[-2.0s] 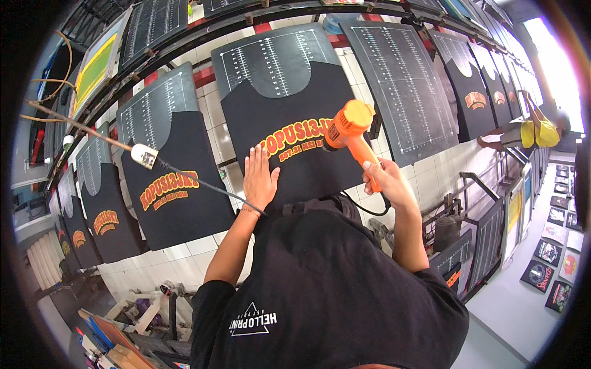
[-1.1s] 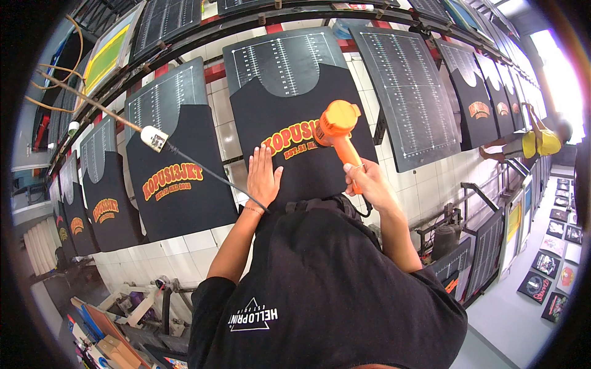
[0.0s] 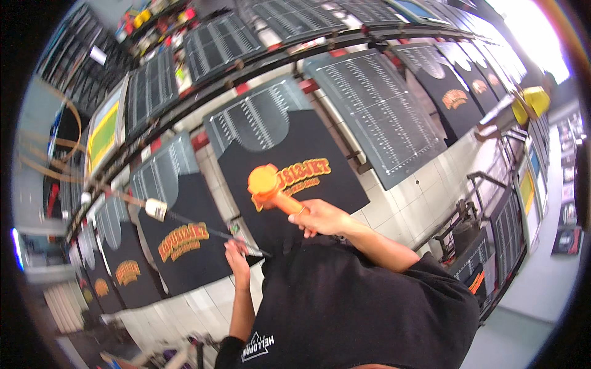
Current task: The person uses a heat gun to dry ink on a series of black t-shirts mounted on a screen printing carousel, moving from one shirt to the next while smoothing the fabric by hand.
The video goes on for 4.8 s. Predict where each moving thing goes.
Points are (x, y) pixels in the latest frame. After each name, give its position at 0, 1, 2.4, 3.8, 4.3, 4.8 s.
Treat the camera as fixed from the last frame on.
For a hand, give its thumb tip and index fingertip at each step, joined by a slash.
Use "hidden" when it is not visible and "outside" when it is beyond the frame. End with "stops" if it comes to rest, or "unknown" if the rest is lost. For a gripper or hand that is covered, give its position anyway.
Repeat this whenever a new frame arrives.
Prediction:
orange heat gun: (271, 191) (463, 147) (482, 80) (463, 86) stops
left hand: (226, 242)/(243, 243) (428, 149)/(420, 161) (460, 129)/(458, 139) (442, 123)/(435, 126) stops
right hand: (289, 218)/(295, 221) (461, 175)/(453, 169) (492, 97)/(487, 98) (475, 96)/(475, 100) stops

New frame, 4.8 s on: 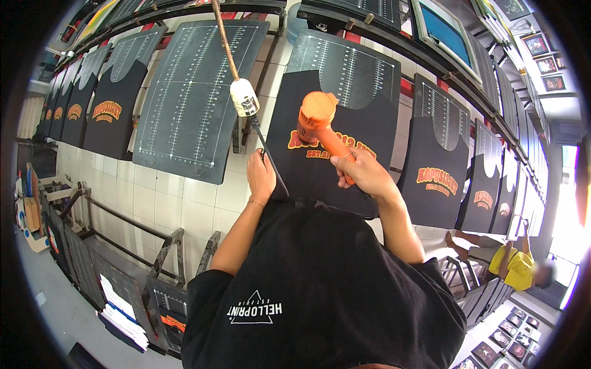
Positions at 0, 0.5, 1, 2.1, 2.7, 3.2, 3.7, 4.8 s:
orange heat gun: (319, 122) (333, 118) (342, 126) (376, 127) (383, 137) (392, 144) (403, 147) (387, 164)
left hand: (267, 153)/(261, 151) (269, 154)/(261, 150) (283, 158)/(271, 141) (302, 149)/(295, 128) (306, 152)/(300, 130) (305, 155)/(299, 132) (302, 151)/(296, 129) (295, 169)/(289, 149)
right hand: (333, 157)/(336, 165) (342, 155)/(344, 162) (353, 159)/(354, 167) (375, 162)/(373, 169) (384, 170)/(381, 178) (392, 175)/(388, 184) (398, 176)/(393, 184) (384, 198)/(380, 203)

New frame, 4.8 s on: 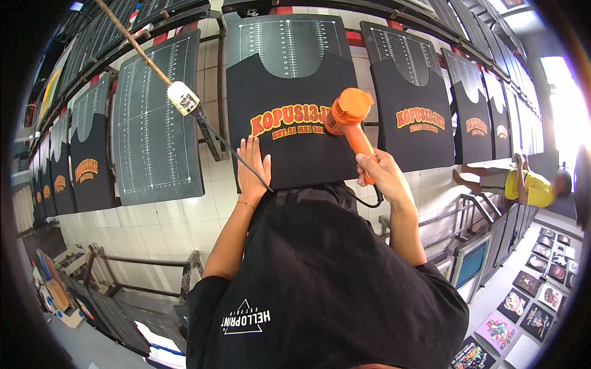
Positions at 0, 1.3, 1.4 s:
orange heat gun: (351, 118) (302, 114) (302, 115)
left hand: (267, 156)/(255, 139) (240, 158)/(234, 149) (240, 159)/(233, 149)
right hand: (359, 154)/(359, 160) (320, 149)/(324, 154) (319, 149)/(323, 154)

